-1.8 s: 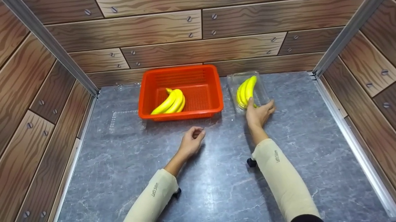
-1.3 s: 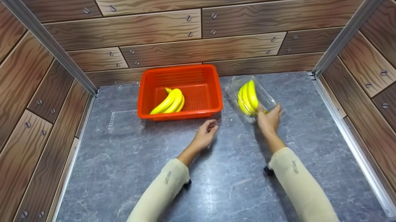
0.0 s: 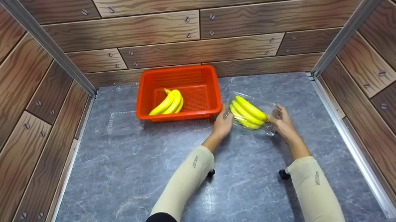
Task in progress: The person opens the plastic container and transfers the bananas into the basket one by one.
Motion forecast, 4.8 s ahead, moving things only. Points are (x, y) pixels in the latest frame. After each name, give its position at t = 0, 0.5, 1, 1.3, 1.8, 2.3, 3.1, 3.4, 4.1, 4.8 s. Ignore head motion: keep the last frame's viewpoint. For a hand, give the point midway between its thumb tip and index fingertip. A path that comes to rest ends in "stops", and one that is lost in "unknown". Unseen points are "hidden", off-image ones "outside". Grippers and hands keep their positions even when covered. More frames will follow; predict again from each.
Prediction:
clear plastic clamshell container: (251, 113) (250, 120) (246, 127) (243, 130) (242, 131) (242, 131) (228, 138) stops
bunch of yellow bananas: (247, 113) (246, 119) (242, 126) (239, 130) (238, 131) (238, 131) (225, 137) (224, 139) (224, 139) (226, 136)
left hand: (233, 111) (232, 118) (228, 126) (224, 130) (223, 131) (223, 132) (210, 139) (208, 141) (208, 141) (218, 136)
right hand: (276, 113) (273, 115) (269, 122) (266, 124) (265, 125) (265, 125) (256, 129) (254, 137) (254, 144) (254, 141)

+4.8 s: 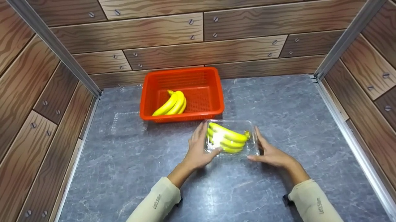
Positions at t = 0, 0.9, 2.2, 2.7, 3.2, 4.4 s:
left hand: (221, 137) (248, 142) (249, 142) unknown

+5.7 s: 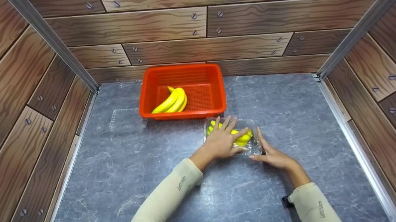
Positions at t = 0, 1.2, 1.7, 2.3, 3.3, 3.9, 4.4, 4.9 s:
left hand: (252, 141) (250, 143) (250, 140) (246, 135) (252, 139) stops

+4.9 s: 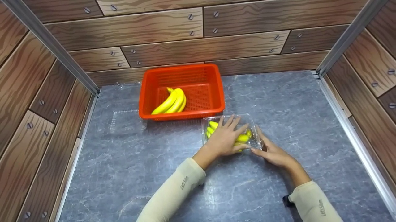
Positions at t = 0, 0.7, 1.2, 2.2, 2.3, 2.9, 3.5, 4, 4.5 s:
left hand: (254, 137) (250, 137) (238, 138) (235, 137) (235, 137) (235, 137) stops

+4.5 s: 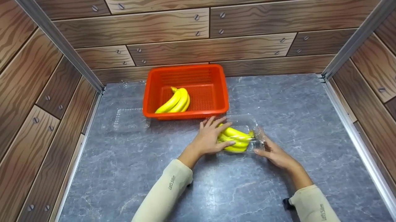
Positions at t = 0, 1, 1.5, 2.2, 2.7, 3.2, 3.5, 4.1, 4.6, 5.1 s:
left hand: (238, 135) (238, 132) (238, 132) (236, 130) (237, 132) (237, 130) (237, 133) (235, 128) (232, 122) (225, 113)

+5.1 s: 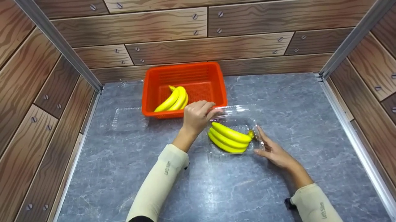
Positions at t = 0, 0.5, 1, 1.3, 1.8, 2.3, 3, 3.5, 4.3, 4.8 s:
clear plastic clamshell container: (234, 129) (234, 127) (238, 128) (245, 128) (254, 122) (256, 119) stops
bunch of yellow bananas: (230, 138) (230, 140) (234, 143) (241, 144) (251, 136) (252, 132) stops
left hand: (224, 111) (217, 101) (217, 99) (225, 96) (237, 98) (239, 97) (239, 100) (241, 101) (245, 113) (260, 133)
right hand: (260, 139) (260, 140) (264, 143) (271, 144) (280, 140) (282, 136) stops

